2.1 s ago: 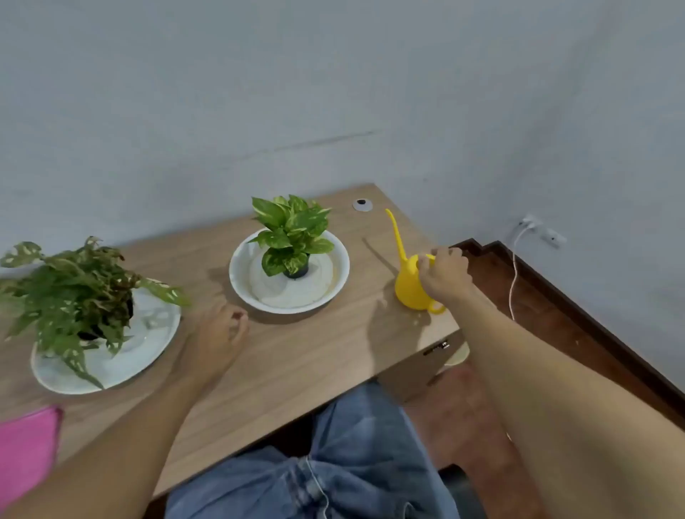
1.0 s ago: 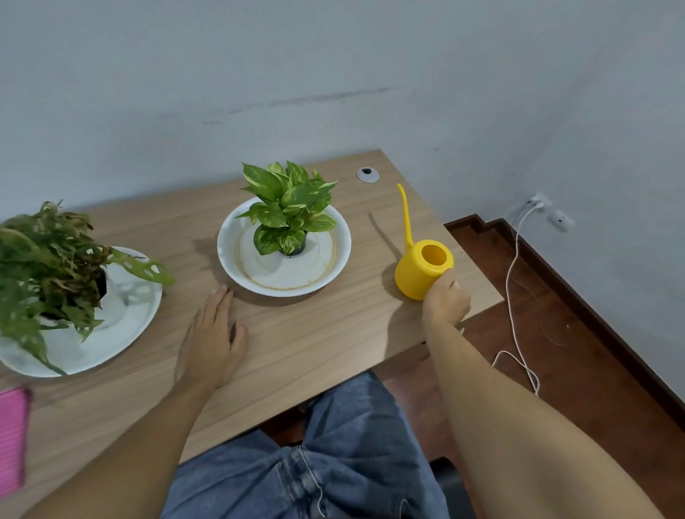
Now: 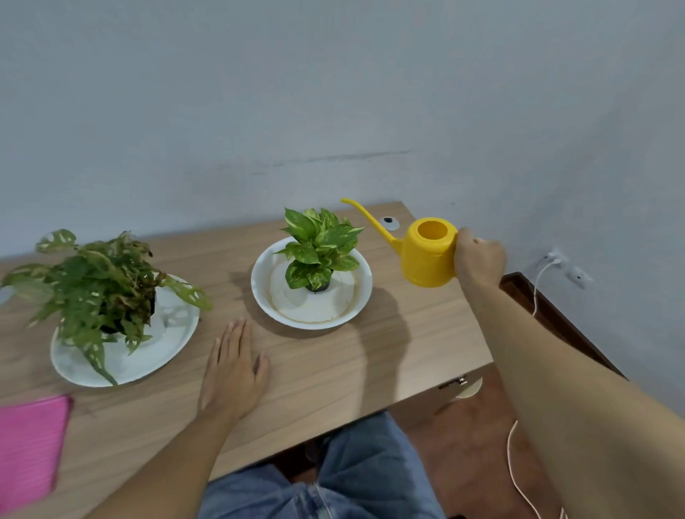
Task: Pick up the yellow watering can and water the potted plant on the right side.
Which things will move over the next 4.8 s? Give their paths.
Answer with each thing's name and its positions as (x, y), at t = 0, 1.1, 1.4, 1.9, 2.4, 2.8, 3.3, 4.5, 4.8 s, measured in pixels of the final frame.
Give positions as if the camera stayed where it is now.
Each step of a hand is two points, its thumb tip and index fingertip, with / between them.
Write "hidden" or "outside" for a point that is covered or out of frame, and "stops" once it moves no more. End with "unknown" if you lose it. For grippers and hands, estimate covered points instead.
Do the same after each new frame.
yellow watering can: (428, 253) (434, 268) (459, 271) (439, 248) (442, 271) (462, 260) (443, 249) (382, 253) (345, 248)
left hand: (259, 355)/(242, 325) (253, 370)/(232, 337) (253, 370)/(233, 338) (253, 371)/(234, 337) (253, 371)/(233, 338) (254, 371)/(234, 339) (254, 371)/(235, 337) (238, 383)/(223, 351) (209, 399)/(197, 366)
right hand: (465, 234)/(464, 261) (471, 236)/(486, 261) (503, 241)/(514, 268) (482, 219)/(482, 246) (479, 236)/(495, 261) (502, 232)/(511, 257) (478, 214)/(487, 239) (412, 214)/(420, 240) (373, 208)/(377, 231)

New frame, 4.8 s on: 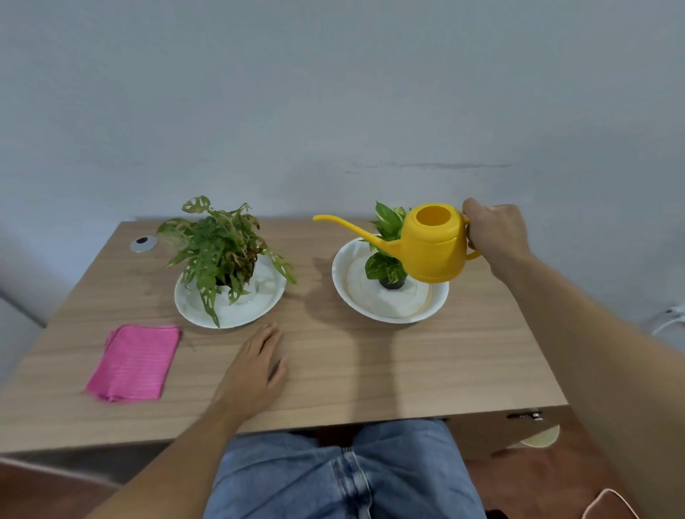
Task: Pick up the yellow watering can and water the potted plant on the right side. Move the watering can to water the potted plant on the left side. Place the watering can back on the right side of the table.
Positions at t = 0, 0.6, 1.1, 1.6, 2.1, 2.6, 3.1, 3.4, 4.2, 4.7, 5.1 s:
yellow watering can: (432, 243) (363, 219) (325, 209) (361, 212) (332, 202) (364, 240) (421, 264) (458, 264) (523, 321) stops
left hand: (283, 360)/(277, 330) (246, 370)/(240, 339) (245, 366)/(235, 337) (244, 367)/(235, 339) (244, 367)/(235, 339) (245, 369)/(234, 341) (281, 360)/(273, 327) (323, 352)/(316, 322) (339, 333)/(325, 304) stops
right hand: (468, 208)/(469, 230) (387, 177)/(399, 200) (344, 166)/(361, 183) (384, 171)/(399, 187) (355, 162)/(370, 178) (391, 200)/(404, 219) (461, 238)/(454, 260) (504, 252)/(494, 267) (577, 322)/(556, 334) (572, 327)/(542, 338) (562, 334)/(550, 350)

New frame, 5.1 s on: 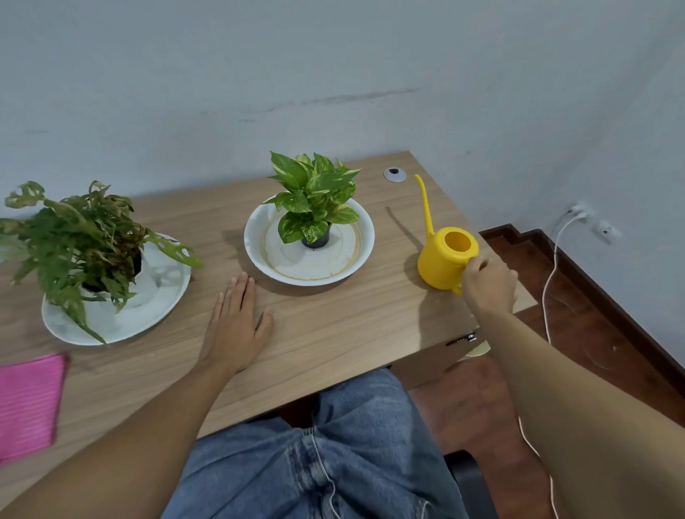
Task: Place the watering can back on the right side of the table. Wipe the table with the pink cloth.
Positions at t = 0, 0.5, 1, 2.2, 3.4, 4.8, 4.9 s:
pink cloth: (24, 406) (24, 406) (24, 406) (21, 401) (74, 384) (93, 387) (95, 386)
left hand: (266, 310)/(247, 280) (254, 323)/(241, 287) (177, 359)/(173, 328) outside (1, 392)/outside (12, 394)/outside (15, 396)/(0, 371)
right hand: (482, 259)/(474, 276) (416, 258)/(417, 239) (277, 308)/(270, 290) outside (45, 404)/(37, 369) (55, 416)/(40, 381) (58, 416)/(42, 383)

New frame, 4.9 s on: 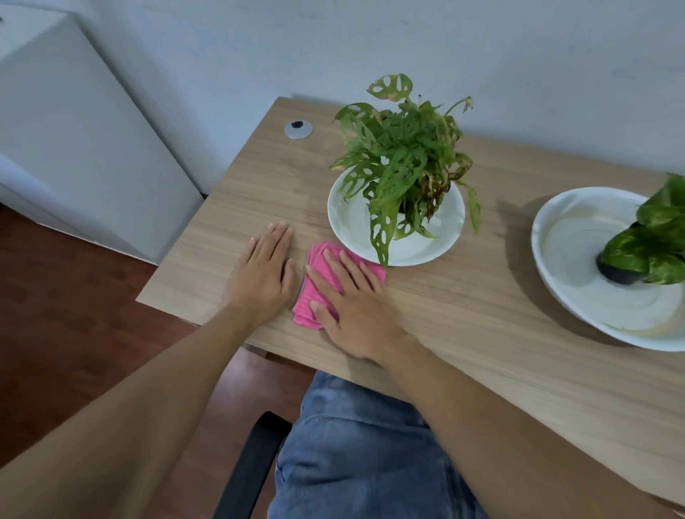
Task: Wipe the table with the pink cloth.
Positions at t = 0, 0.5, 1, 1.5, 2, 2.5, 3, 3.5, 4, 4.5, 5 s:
pink cloth: (335, 285) (438, 317) (472, 312) (487, 268) (490, 247) (475, 285) (502, 275) (501, 268) (527, 311) (488, 259) (469, 302)
left hand: (292, 260)/(287, 231) (344, 289)/(352, 266) (391, 303)/(404, 277) (413, 306)/(424, 269) (417, 305)/(423, 268) (419, 305)/(424, 267) (416, 307)/(421, 269) (420, 306)/(422, 269) (419, 308)/(422, 270) (409, 304)/(416, 275) (406, 306)/(407, 274)
right hand: (316, 299)/(313, 262) (411, 331)/(407, 290) (439, 323)/(439, 282) (452, 272)/(460, 239) (450, 251)/(465, 214) (440, 295)/(455, 256) (472, 280)/(477, 242) (473, 267)/(475, 234) (497, 317)/(503, 275) (458, 257)/(464, 228) (434, 304)/(441, 265)

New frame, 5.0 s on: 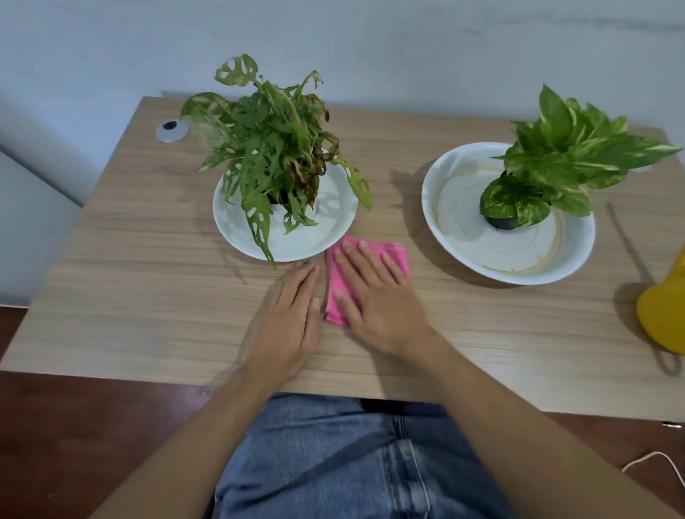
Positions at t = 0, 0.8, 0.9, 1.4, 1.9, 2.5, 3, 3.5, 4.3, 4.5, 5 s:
pink cloth: (365, 281) (433, 286) (404, 264) (478, 316) (377, 286) (487, 321) (365, 309) (451, 299) (350, 292) (314, 304) (205, 289)
left hand: (314, 298)/(311, 265) (323, 304)/(316, 263) (324, 303)/(316, 262) (325, 305)/(317, 263) (325, 306)/(319, 263) (325, 305)/(317, 264) (318, 303)/(314, 263) (320, 305)/(315, 265) (200, 300)/(200, 262) (174, 284)/(170, 245) (156, 279)/(165, 245)
right hand: (340, 289)/(341, 248) (408, 295)/(405, 252) (382, 270)/(381, 233) (464, 328)/(453, 279) (361, 304)/(351, 261) (472, 336)/(462, 285) (342, 327)/(337, 278) (426, 314)/(420, 266) (326, 308)/(323, 264) (294, 326)/(283, 280) (179, 312)/(175, 270)

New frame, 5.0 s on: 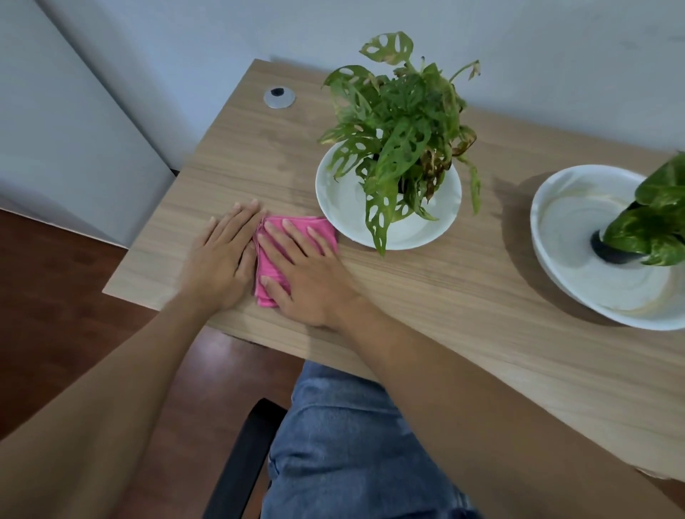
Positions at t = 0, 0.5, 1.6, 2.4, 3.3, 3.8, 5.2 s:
pink cloth: (294, 260) (385, 312) (525, 314) (566, 347) (302, 265) (276, 254) (288, 257)
left hand: (254, 240)/(265, 209) (304, 271)/(299, 251) (438, 306)/(433, 261) (374, 309)/(373, 265) (238, 242)/(240, 206) (237, 234)/(238, 201) (461, 269)/(463, 232)
right hand: (269, 277)/(269, 234) (354, 324)/(362, 276) (489, 312)/(504, 269) (523, 351)/(539, 302) (271, 280)/(283, 234) (257, 268)/(270, 223) (485, 268)/(487, 233)

